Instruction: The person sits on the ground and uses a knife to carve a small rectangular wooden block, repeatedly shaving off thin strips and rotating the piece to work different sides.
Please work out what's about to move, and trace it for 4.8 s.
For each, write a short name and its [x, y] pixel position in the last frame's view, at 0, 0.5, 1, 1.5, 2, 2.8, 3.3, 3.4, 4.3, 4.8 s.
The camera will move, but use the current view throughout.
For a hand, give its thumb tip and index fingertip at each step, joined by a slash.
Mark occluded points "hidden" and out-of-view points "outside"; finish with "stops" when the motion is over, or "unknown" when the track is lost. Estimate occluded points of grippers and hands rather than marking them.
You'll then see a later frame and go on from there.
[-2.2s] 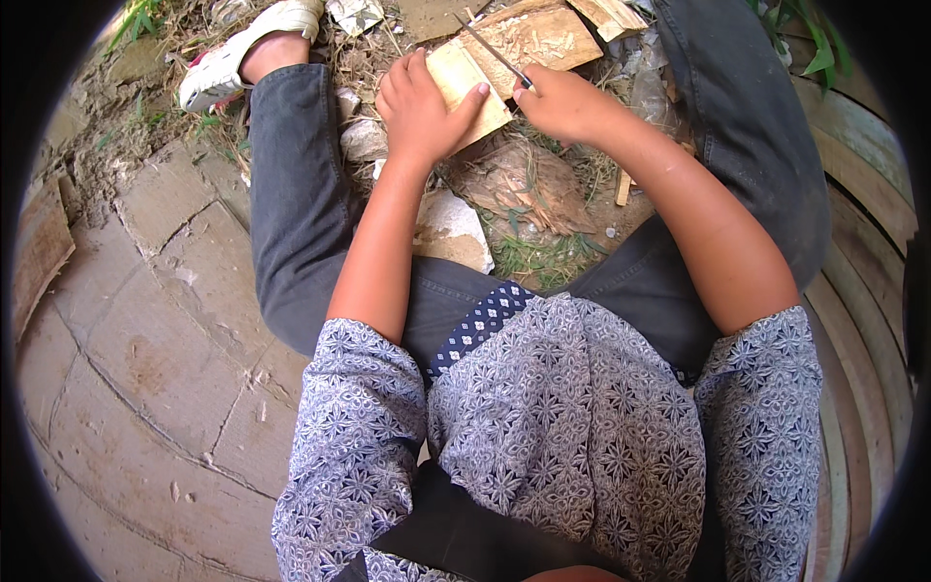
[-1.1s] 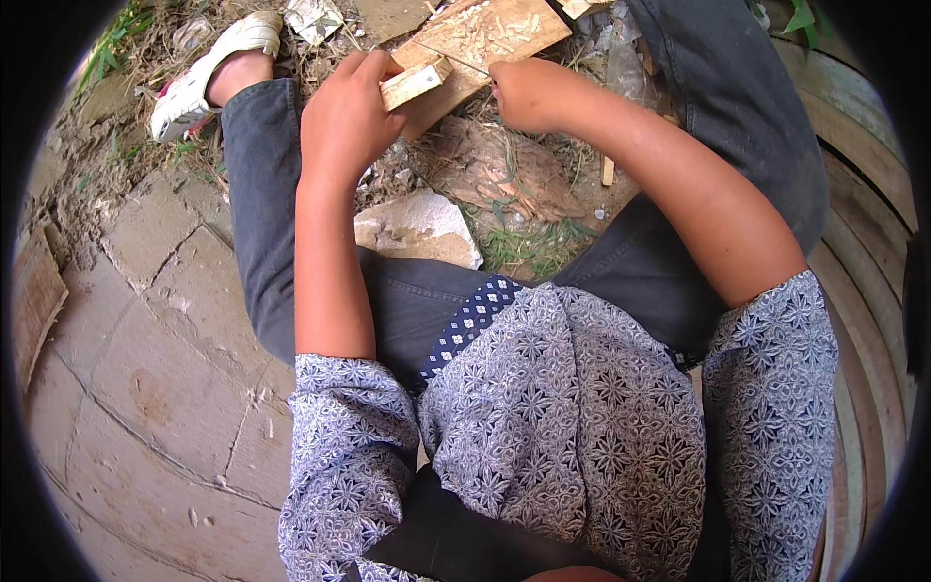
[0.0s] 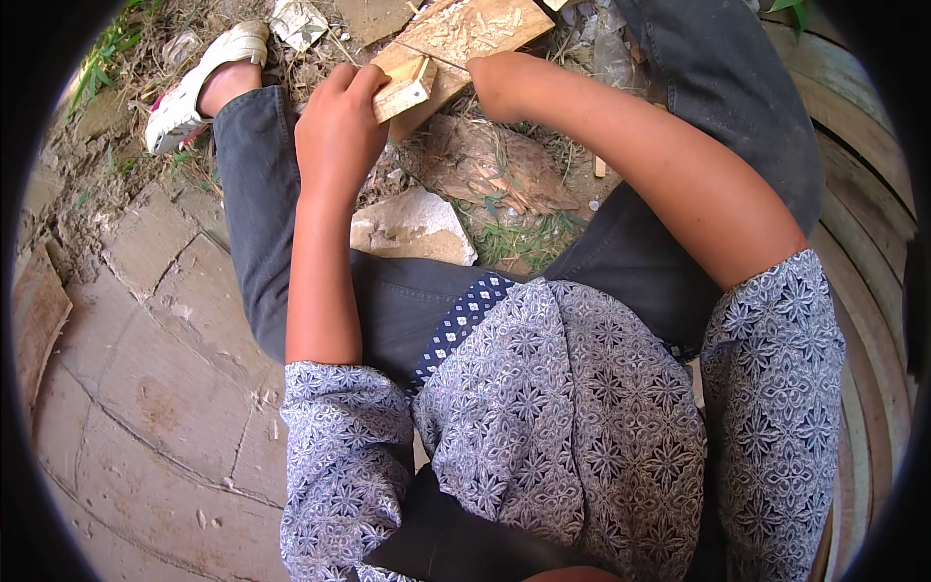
small rectangular wooden block: [403, 90] [406, 91] [410, 92] [413, 97] [425, 108] [374, 83] [377, 83] [371, 86] [382, 81] [382, 92]
carving knife: [449, 63] [464, 51] [462, 64] [452, 60] [473, 49] [430, 22] [403, 66] [398, 66] [421, 65] [428, 63]
left hand: [374, 94]/[379, 83] [380, 109]/[384, 91] [382, 108]/[387, 89] [392, 124]/[392, 97] [439, 152]/[397, 81] [385, 95]/[354, 101] [390, 92]/[360, 102] [387, 92]/[358, 101] [387, 73]/[375, 90] [374, 80]/[368, 97]
right hand: [497, 93]/[487, 82] [479, 78]/[494, 80] [495, 89]/[500, 84] [490, 92]/[495, 88] [464, 82]/[481, 76] [439, 64]/[437, 34] [427, 102]/[442, 100] [423, 101]/[441, 100] [444, 93]/[456, 86] [458, 95]/[466, 99]

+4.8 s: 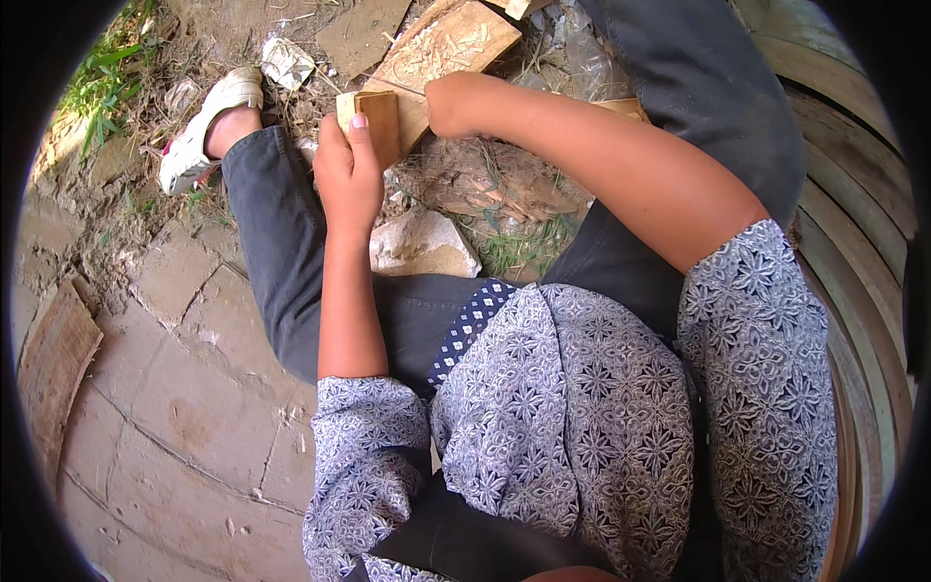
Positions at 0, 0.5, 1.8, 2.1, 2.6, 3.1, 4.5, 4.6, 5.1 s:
left hand: [360, 116]/[358, 131] [376, 111]/[369, 125] [339, 119]/[341, 132] [345, 122]/[345, 135] [385, 110]/[372, 119] [376, 111]/[365, 122] [367, 109]/[363, 120] [366, 109]/[362, 119] [343, 122]/[349, 130]
right hand: [442, 118]/[452, 119] [453, 127]/[454, 121] [429, 108]/[446, 121] [427, 112]/[439, 114] [456, 125]/[455, 116] [426, 119]/[434, 117] [436, 133]/[431, 128] [433, 130]/[428, 124] [438, 128]/[448, 129]

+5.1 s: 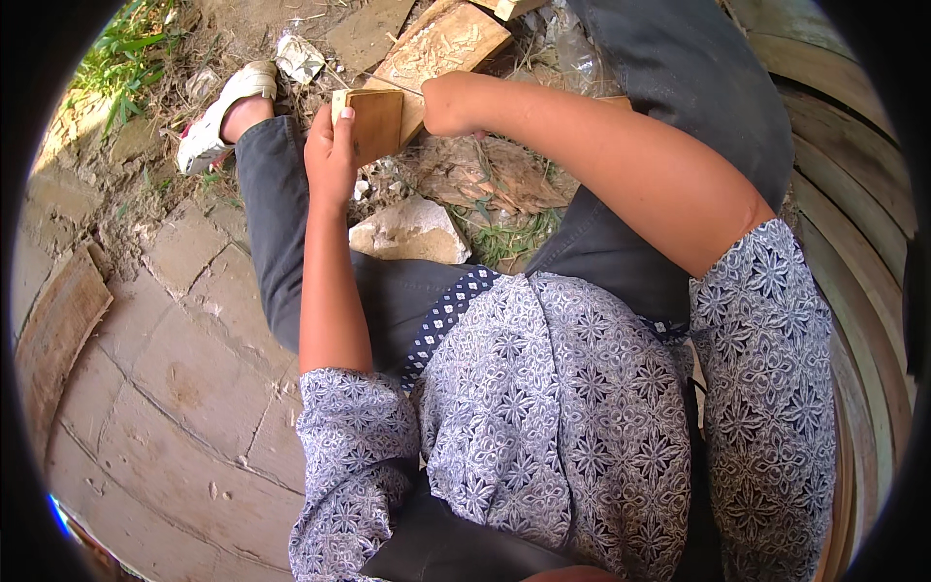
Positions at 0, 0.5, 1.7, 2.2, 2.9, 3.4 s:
small rectangular wooden block: [368, 122] [378, 119] [381, 103] stops
carving knife: [407, 89] [403, 93] [419, 85] [426, 85] [422, 83] [427, 90]
left hand: [346, 108]/[354, 115] [372, 112]/[366, 124] [383, 105]/[373, 114] [387, 101]/[378, 106] stops
right hand: [440, 116]/[452, 118] [444, 124]/[444, 120] [444, 114]/[464, 115] [463, 123]/[464, 111] [455, 113]/[452, 109] [465, 125]/[466, 120]

